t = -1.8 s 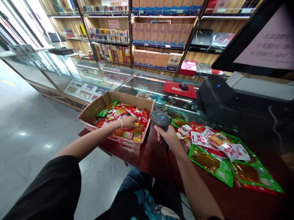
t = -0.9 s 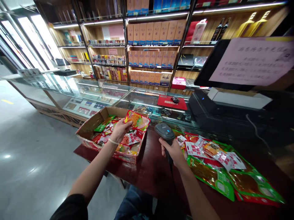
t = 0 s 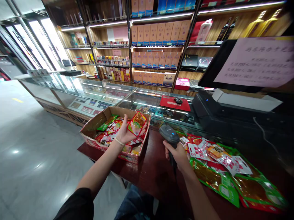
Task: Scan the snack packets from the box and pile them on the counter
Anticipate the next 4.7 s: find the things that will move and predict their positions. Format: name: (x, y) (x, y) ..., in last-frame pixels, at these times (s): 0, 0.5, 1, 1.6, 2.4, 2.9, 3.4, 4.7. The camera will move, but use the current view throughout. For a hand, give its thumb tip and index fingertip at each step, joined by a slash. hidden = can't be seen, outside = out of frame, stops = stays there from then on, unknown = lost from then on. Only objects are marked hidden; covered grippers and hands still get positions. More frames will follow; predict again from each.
black handheld barcode scanner: (170, 136) (181, 140) (242, 176) outside outside (168, 129) (147, 125) (157, 138)
red-edged orange snack packet: (137, 123) (151, 127) (205, 142) (273, 200) (263, 197) (258, 196) stops
long red snack packet: hidden hidden hidden hidden hidden hidden (132, 125) (135, 118)
left hand: (130, 115)/(142, 119) (151, 129)/(151, 129) (205, 145)/(202, 144) (267, 196)/(271, 195) (228, 149)/(231, 146) (134, 123)/(136, 121) (127, 121)/(130, 119) (133, 118)/(132, 119)
right hand: (164, 141)/(165, 148) (174, 144)/(176, 151) (230, 179)/(229, 187) outside (280, 197)/(274, 206) (160, 134)/(161, 137) (141, 131)/(145, 135) (153, 145)/(157, 143)

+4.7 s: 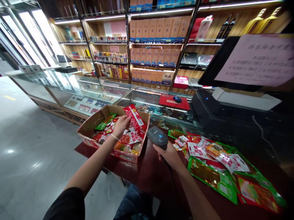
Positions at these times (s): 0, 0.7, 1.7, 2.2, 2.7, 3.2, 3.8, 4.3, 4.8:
black handheld barcode scanner: (158, 138) (214, 159) (202, 150) (175, 136) (170, 132) (173, 135) (188, 141) (194, 146) (227, 160)
long red snack packet: (134, 117) (175, 138) (181, 144) stops
long red snack packet: (142, 130) (142, 130) (142, 130) (142, 130) (140, 125) (138, 114) (144, 118) (159, 127) (179, 150)
left hand: (133, 117)/(131, 119) (178, 142)/(180, 140) (178, 148)/(183, 141) (142, 127)/(141, 126) (137, 126)/(136, 125) (137, 119)/(136, 114) (147, 121)/(149, 120) (159, 133)/(158, 132) (175, 149)/(176, 142)
right hand: (154, 145)/(157, 143) (206, 161)/(207, 168) (194, 153)/(196, 164) (168, 141)/(171, 150) (164, 137)/(167, 145) (166, 139)/(169, 147) (180, 146)/(182, 151) (185, 155)/(190, 160) (217, 163)/(216, 172)

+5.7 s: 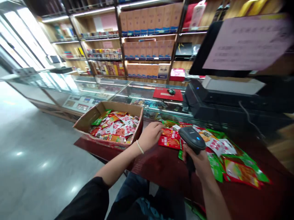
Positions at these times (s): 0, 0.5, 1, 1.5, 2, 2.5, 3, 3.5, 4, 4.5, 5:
black handheld barcode scanner: (192, 140) (152, 125) (142, 122) (150, 122) (166, 127) (182, 134) (208, 170) (227, 193) outside outside (186, 154)
white snack packet with red lettering: (125, 130) (125, 130) (128, 128) (124, 115) (129, 118) (147, 117) (172, 128) (182, 135) (238, 164) (233, 160) (233, 160)
left hand: (163, 131)/(167, 129) (117, 121)/(118, 119) (122, 134)/(125, 127) (121, 115)/(120, 116) (131, 114)/(130, 114) (147, 112)/(154, 117) (173, 127)/(177, 127) (185, 142)/(184, 137) (232, 165)/(246, 163) (226, 158)/(233, 156) (146, 124)/(150, 121)
right hand: (183, 145)/(185, 150) (145, 131)/(151, 137) (137, 127)/(142, 130) (144, 128)/(149, 133) (159, 134)/(162, 138) (174, 139)/(176, 145) (200, 174)/(202, 173) (215, 194)/(215, 198) outside (271, 219)/outside (176, 158)/(179, 168)

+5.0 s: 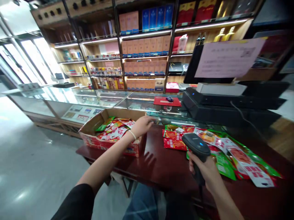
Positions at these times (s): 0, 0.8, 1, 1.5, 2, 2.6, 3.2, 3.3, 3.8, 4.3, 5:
black handheld barcode scanner: (196, 147) (148, 116) (150, 115) (152, 118) (179, 131) (230, 153) (193, 139) (186, 136) (147, 117) (152, 113) (149, 117)
white snack packet with red lettering: hidden (133, 124) (132, 122) (125, 111) (143, 113) (185, 139) (181, 142) stops
small red and orange snack packet: hidden hidden hidden hidden hidden hidden hidden hidden (119, 121) (121, 121) (127, 117)
left hand: (153, 123)/(156, 121) (127, 125)/(130, 124) (129, 122)/(129, 121) (122, 109)/(121, 111) (141, 114)/(138, 112) (180, 148)/(186, 141) (163, 131)/(167, 127) (149, 124)/(152, 121) (117, 122)/(117, 120) (120, 126)/(119, 127) (126, 116)/(125, 117)
right hand: (187, 151)/(192, 162) (144, 120)/(147, 122) (146, 119)/(150, 122) (148, 123)/(151, 125) (174, 138)/(177, 141) (220, 157)/(224, 169) (185, 144)/(189, 153) (178, 140)/(182, 149) (142, 121)/(146, 125) (148, 118)/(150, 124) (147, 120)/(150, 123)

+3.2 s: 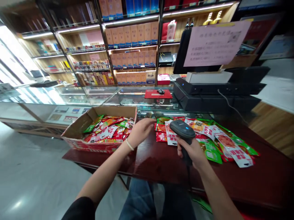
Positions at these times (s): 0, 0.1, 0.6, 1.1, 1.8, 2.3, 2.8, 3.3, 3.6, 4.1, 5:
black handheld barcode scanner: (182, 131) (175, 129) (134, 112) (140, 108) (138, 112) (157, 110) (203, 118) (192, 114) (174, 109) (135, 110) (125, 110)
small red and orange snack packet: hidden hidden (107, 119) (110, 119) (115, 113) (128, 105) (174, 122) (165, 122) stops
left hand: (152, 126)/(157, 121) (137, 120)/(141, 117) (105, 120)/(106, 118) (110, 124)/(109, 126) (114, 113)/(113, 115) (126, 110)/(126, 105) (167, 128)/(169, 126) (164, 121)/(167, 119) (143, 112)/(146, 110) (95, 114)/(97, 112) (98, 129)/(100, 123)
right hand: (175, 137)/(179, 145) (168, 134)/(172, 142) (130, 118)/(134, 121) (136, 114)/(139, 120) (135, 116)/(139, 119) (153, 114)/(157, 118) (196, 121)/(199, 126) (186, 118)/(190, 126) (169, 114)/(173, 122) (131, 116)/(136, 120) (121, 116)/(127, 120)

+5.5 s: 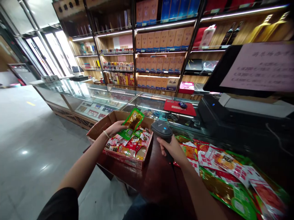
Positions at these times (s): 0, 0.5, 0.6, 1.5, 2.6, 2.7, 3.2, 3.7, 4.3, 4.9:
black handheld barcode scanner: (162, 130) (187, 139) (203, 143) (238, 159) (141, 131) (140, 131) (140, 131) (151, 134) (178, 146) (257, 173)
green snack packet: (131, 123) (151, 126) (162, 128) (189, 147) (195, 148) stops
small white snack sachet: hidden hidden hidden hidden (118, 131) (118, 130) (120, 127) (130, 124) (150, 125) (205, 140)
left hand: (130, 128)/(131, 126) (151, 131)/(152, 129) (161, 133)/(163, 130) (187, 144)/(190, 141) (121, 138)/(122, 133) (121, 140)/(123, 134) (121, 129)/(122, 127) (129, 120)/(133, 119) (147, 120)/(149, 114) (204, 144)/(205, 138)
right hand: (158, 138)/(161, 137) (181, 146)/(185, 150) (196, 149)/(199, 155) (227, 162)/(229, 172) (136, 137)/(140, 140) (135, 137)/(139, 140) (136, 137)/(141, 139) (146, 141)/(150, 137) (173, 155)/(176, 155) (245, 175)/(246, 185)

